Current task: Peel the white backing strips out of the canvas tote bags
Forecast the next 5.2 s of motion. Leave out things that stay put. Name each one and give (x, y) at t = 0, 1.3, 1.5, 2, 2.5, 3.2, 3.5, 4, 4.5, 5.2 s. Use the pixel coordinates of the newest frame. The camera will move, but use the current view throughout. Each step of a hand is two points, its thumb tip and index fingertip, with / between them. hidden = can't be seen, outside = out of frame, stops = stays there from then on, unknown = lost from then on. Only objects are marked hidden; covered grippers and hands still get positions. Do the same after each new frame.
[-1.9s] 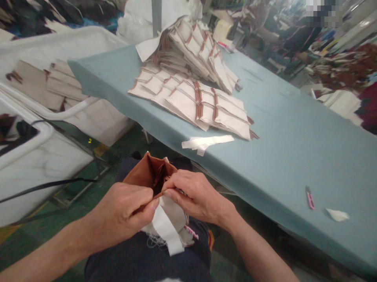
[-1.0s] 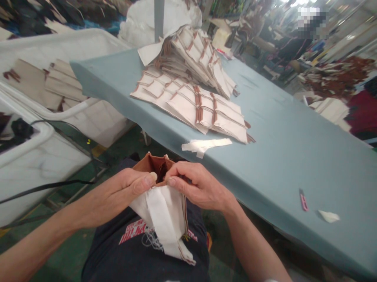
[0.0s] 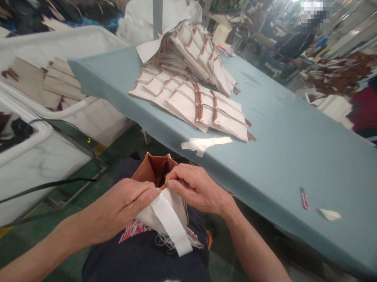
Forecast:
cream canvas tote bag with brown lining: (163, 202) (158, 212) (159, 212) (157, 212) (158, 211) (160, 214) (161, 218) (163, 211) (164, 210) (148, 203)
left hand: (156, 190)/(142, 215) (153, 210)/(131, 238) (156, 205)/(135, 228) (151, 205)/(129, 227) (155, 204)/(133, 229) (166, 204)/(141, 226) (178, 215)/(154, 235) (185, 204)/(158, 219) (176, 204)/(152, 219) (152, 168)/(108, 181)
right hand: (167, 181)/(169, 190) (165, 197)/(175, 209) (162, 194)/(169, 205) (151, 194)/(161, 203) (151, 189)/(159, 200) (157, 191)/(164, 200) (166, 188)/(165, 202) (169, 177)/(169, 194) (172, 175)/(170, 192) (146, 185)/(166, 178)

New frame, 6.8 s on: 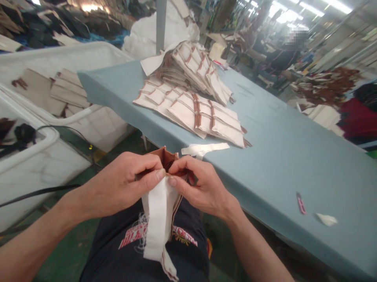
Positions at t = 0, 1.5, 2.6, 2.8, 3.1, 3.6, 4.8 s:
cream canvas tote bag with brown lining: (161, 202) (160, 209) (151, 217) (149, 217) (148, 217) (155, 213) (160, 211)
left hand: (162, 170)/(148, 188) (175, 176)/(156, 190) (159, 184)/(137, 204) (155, 186)/(134, 208) (152, 183)/(133, 204) (158, 173)/(149, 201) (160, 170)/(158, 194)
right hand: (168, 179)/(171, 180) (176, 186)/(181, 189) (167, 194)/(170, 196) (161, 198)/(166, 200) (153, 192)/(162, 197) (161, 193)/(168, 193) (168, 190)/(173, 193)

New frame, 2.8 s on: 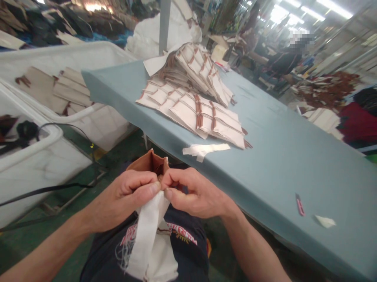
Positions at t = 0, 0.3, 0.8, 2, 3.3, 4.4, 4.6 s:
cream canvas tote bag with brown lining: (153, 213) (152, 213) (159, 209) (163, 208) (155, 209) (158, 210) (159, 210)
left hand: (158, 183)/(139, 204) (156, 180)/(137, 200) (162, 171)/(152, 198) (163, 168)/(160, 192) (174, 180)/(162, 191) (177, 183)/(163, 193) (174, 184)/(158, 197)
right hand: (164, 195)/(169, 197) (157, 189)/(165, 194) (164, 191)/(171, 191) (171, 188)/(175, 191) (162, 183)/(167, 188) (166, 185)/(170, 190) (168, 181)/(170, 186)

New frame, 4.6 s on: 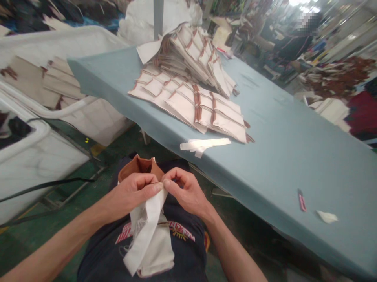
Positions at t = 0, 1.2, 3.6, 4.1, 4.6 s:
cream canvas tote bag with brown lining: (150, 213) (151, 210) (151, 205) (146, 211) (146, 212)
left hand: (166, 185)/(151, 198) (168, 182)/(151, 196) (150, 185)/(149, 208) (153, 200)/(131, 221) (147, 211)/(124, 232)
right hand: (160, 181)/(164, 186) (196, 184)/(199, 180) (135, 219)/(142, 176) (137, 219)/(160, 208) (152, 213)/(157, 212)

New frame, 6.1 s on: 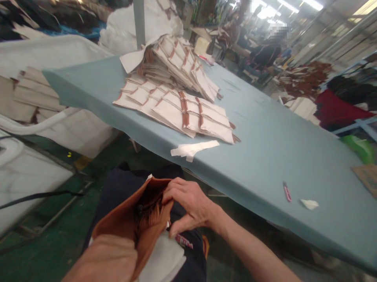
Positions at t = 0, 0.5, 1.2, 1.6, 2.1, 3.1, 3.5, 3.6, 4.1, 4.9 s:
cream canvas tote bag with brown lining: (144, 235) (158, 217) (165, 222) (144, 218) (131, 223) (136, 227) (138, 222) (137, 223) (136, 223) (126, 225)
right hand: (158, 252)/(162, 208) (175, 196)/(184, 197) (174, 186)/(183, 188) (160, 186)/(171, 189) (147, 185)/(150, 191) (139, 199)/(151, 199) (148, 196)/(151, 205) (148, 195)/(150, 207) (153, 211)/(152, 225) (142, 203)/(158, 205)

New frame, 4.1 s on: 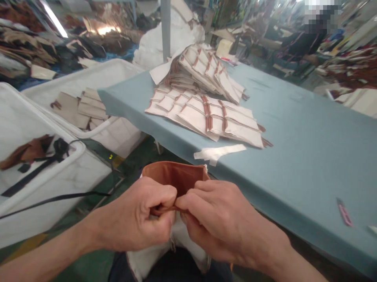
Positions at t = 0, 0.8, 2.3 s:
cream canvas tote bag with brown lining: (172, 215) (164, 216) (167, 183)
left hand: (165, 210)/(149, 218) (140, 188)/(133, 204) (168, 205)/(169, 204)
right hand: (186, 208)/(185, 220) (179, 198)/(190, 202) (174, 198)/(183, 200)

